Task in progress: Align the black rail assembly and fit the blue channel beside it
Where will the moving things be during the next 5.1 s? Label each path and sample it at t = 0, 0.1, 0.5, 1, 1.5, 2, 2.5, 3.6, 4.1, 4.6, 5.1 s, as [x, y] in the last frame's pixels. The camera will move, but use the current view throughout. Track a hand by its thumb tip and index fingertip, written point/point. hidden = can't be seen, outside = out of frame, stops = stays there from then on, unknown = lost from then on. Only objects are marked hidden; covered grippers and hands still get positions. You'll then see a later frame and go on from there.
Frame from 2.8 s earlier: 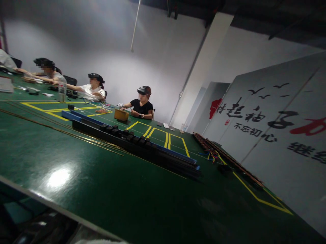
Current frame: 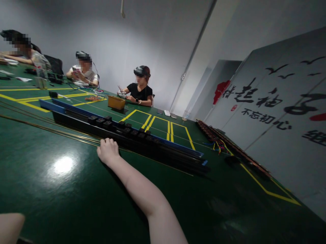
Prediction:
bundle of thin brass rods: [96, 142] [96, 142] [102, 143] [111, 149] [122, 153] [128, 151] [131, 152] [135, 154] [137, 155] stops
right hand: [98, 147]/[102, 144] [98, 147]/[102, 144] [109, 145]/[108, 145] [139, 158]/[135, 159] [178, 173]/[175, 175] [183, 171]/[179, 172] [183, 171]/[180, 171] [180, 179]/[180, 168] [180, 181]/[179, 171] [165, 181]/[166, 168] [164, 181]/[164, 169]

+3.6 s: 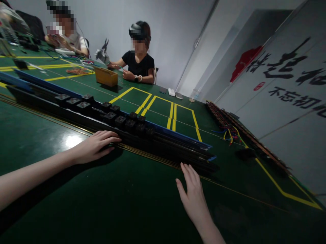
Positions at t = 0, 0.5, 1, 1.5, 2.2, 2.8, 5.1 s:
bundle of thin brass rods: [122, 146] [125, 148] [126, 148] [128, 148] [123, 150] [118, 149] [114, 151]
left hand: [114, 147]/[122, 141] [112, 148]/[120, 144] [98, 147]/[110, 140] [98, 142]/[106, 138] [94, 137]/[100, 137] [98, 138]/[101, 139] [44, 108]/[36, 94]
right hand: [178, 178]/[180, 163] [178, 181]/[179, 167] [158, 183]/[161, 165] [157, 182]/[159, 165] [164, 171]/[160, 164] [170, 168]/[164, 168] [195, 164]/[193, 158]

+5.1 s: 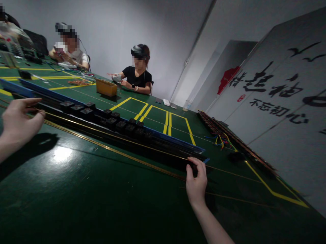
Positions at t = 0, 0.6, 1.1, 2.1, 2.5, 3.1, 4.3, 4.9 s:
single thin brass rod: [118, 138] [125, 135] [125, 135] [130, 133] [130, 133] [133, 129] [132, 129] [130, 130]
left hand: [49, 112]/[43, 99] [88, 130]/[87, 111] [89, 134]/[96, 124] [89, 132]/[94, 116] [90, 131]/[94, 116] [117, 138]/[125, 125] [141, 147]/[154, 137] [141, 148]/[154, 137]
right hand: [190, 164]/[188, 159] [187, 165]/[187, 158] [182, 165]/[181, 155] [179, 166]/[176, 161] [179, 166]/[176, 162] [192, 162]/[196, 153] [188, 162]/[193, 153] [188, 162]/[194, 152]

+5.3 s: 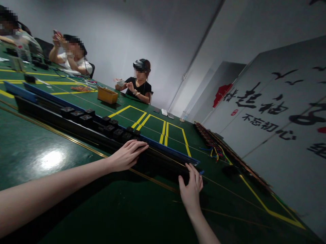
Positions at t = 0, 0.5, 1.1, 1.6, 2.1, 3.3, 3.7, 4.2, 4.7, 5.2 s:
left hand: [137, 157]/[150, 145] [136, 155]/[149, 145] [131, 148]/[144, 142] [132, 146]/[140, 142] [130, 147]/[141, 142] [131, 147]/[143, 142] [130, 147]/[142, 142] [129, 148]/[142, 140] [136, 142]/[139, 142] [131, 134]/[131, 130]
right hand: [182, 175]/[185, 164] [185, 173]/[189, 165] [185, 173]/[185, 165] [184, 173]/[185, 165] [182, 174]/[186, 163] [187, 174]/[191, 165] [192, 175]/[195, 170] [193, 175]/[195, 169] [191, 174]/[193, 167] [183, 174]/[186, 163]

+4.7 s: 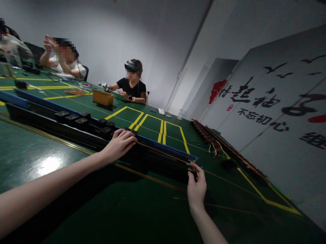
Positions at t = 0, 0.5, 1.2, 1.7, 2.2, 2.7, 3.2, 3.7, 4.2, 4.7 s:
left hand: [134, 142]/[137, 142] [129, 135]/[128, 131] [124, 137]/[125, 135] [110, 143]/[121, 135] [110, 146]/[120, 134] [110, 146]/[120, 134] [107, 145]/[118, 134] [104, 143]/[115, 133] [101, 140]/[110, 133] [97, 135]/[105, 130]
right hand: [190, 170]/[192, 163] [182, 171]/[184, 160] [176, 173]/[179, 158] [174, 173]/[177, 158] [188, 170]/[189, 163] [193, 171]/[201, 163] [187, 170]/[192, 160] [182, 170]/[186, 160] [177, 172]/[180, 158] [185, 170]/[185, 162]

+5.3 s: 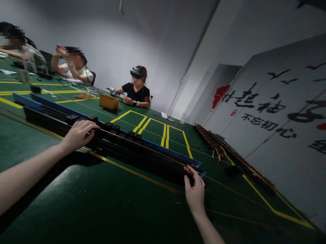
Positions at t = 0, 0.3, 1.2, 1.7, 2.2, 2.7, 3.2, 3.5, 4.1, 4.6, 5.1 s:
left hand: [95, 131]/[99, 129] [93, 129]/[97, 128] [89, 122]/[90, 123] [86, 122]/[85, 119] [84, 121]/[87, 122] [83, 121]/[82, 116] [77, 119]/[78, 117] [76, 118]/[77, 116] [74, 119]/[74, 116] [73, 120]/[74, 115] [87, 127]/[92, 120]
right hand: [186, 175]/[186, 166] [186, 175]/[188, 165] [186, 175]/[187, 165] [181, 176]/[182, 163] [193, 175]/[194, 168] [181, 176]/[183, 163] [193, 175]/[195, 167] [190, 175]/[191, 166] [187, 175]/[189, 165] [182, 176]/[184, 162] [180, 177]/[181, 161]

